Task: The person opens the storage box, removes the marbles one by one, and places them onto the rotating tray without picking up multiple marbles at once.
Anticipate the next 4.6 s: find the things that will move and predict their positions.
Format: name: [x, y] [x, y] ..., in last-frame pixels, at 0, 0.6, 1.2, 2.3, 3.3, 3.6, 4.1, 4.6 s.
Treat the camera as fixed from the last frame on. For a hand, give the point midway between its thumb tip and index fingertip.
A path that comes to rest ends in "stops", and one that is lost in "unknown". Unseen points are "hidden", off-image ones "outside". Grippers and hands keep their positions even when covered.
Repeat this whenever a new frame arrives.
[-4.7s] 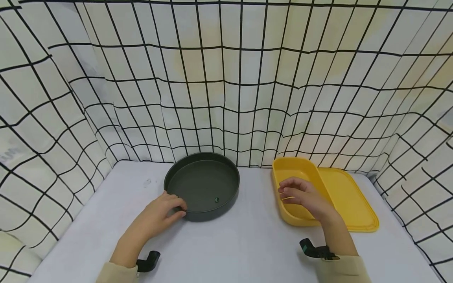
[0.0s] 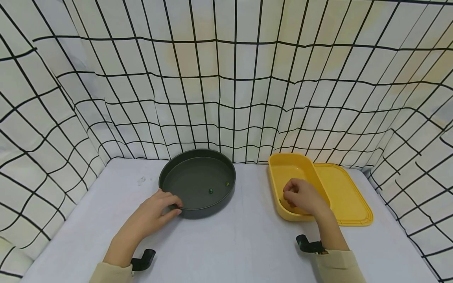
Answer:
blue marble: hidden [277, 187] [265, 191] [258, 192] [229, 195] [209, 188] hidden hidden
right hand: [275, 193] [268, 184] [257, 188] [249, 191] [223, 192] [203, 185] [188, 188] [186, 200]

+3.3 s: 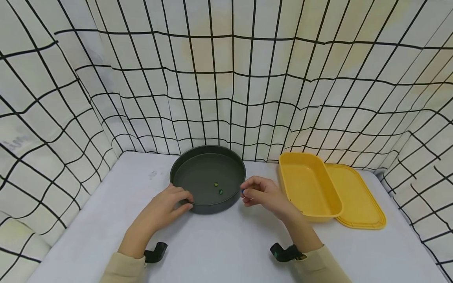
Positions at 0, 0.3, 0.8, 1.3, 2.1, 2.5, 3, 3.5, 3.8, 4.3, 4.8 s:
blue marble: [243, 192] [223, 184] hidden hidden hidden hidden hidden [193, 177] stops
right hand: [233, 189] [214, 181] [199, 183] [196, 195] [246, 183] [280, 182] [279, 184] [279, 192] [280, 196] [280, 200] [282, 202]

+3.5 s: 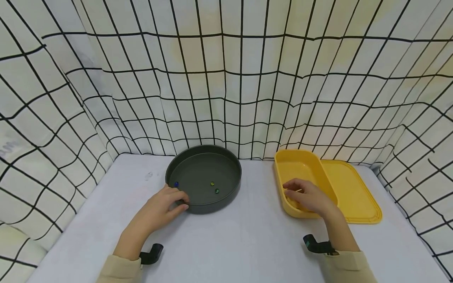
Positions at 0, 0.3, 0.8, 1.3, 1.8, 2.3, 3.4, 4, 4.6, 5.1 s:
green glass marble: hidden hidden hidden hidden hidden hidden hidden [285, 185] [280, 183] [275, 185]
right hand: [275, 189] [276, 194] [276, 197] [278, 199] [279, 200] [278, 201] [280, 187] [276, 182] [272, 181] [266, 184]

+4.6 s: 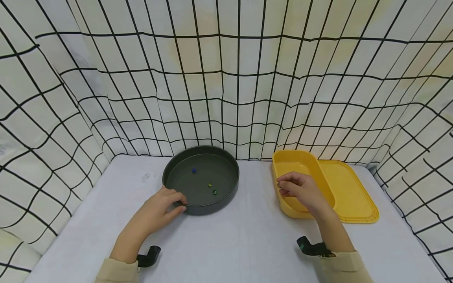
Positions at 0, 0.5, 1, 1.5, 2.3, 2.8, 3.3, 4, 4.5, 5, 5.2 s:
green glass marble: [278, 184] [272, 185] [254, 182] [232, 184] hidden hidden hidden hidden hidden hidden hidden
right hand: [270, 182] [264, 185] [247, 182] [224, 184] [199, 181] [195, 186] [195, 192] [194, 196] [221, 180] [263, 173] [273, 174]

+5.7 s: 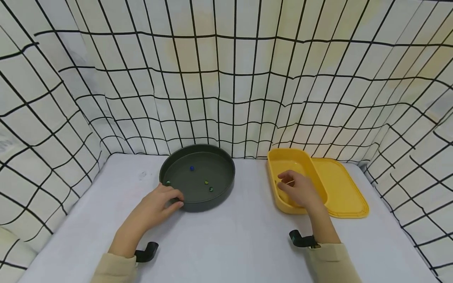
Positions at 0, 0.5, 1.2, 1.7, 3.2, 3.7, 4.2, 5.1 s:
dark reddish marble: hidden hidden hidden hidden hidden hidden [273, 176] [261, 175]
right hand: [269, 181] [268, 192] [271, 196] [271, 197] [269, 193] [266, 177] [263, 174] [251, 173]

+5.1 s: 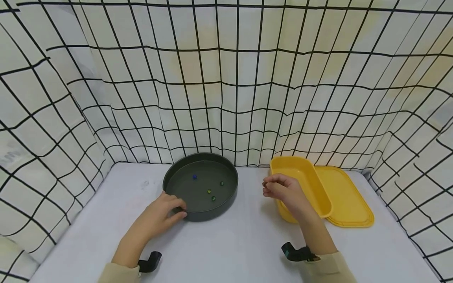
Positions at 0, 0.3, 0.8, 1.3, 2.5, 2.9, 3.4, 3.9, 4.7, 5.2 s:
dark reddish marble: [264, 184] [244, 174] [227, 168] [209, 182] [206, 191] hidden hidden hidden hidden hidden
right hand: [255, 182] [237, 172] [220, 166] [201, 181] [197, 190] [195, 196] [194, 201] [195, 203] [216, 188] [256, 187]

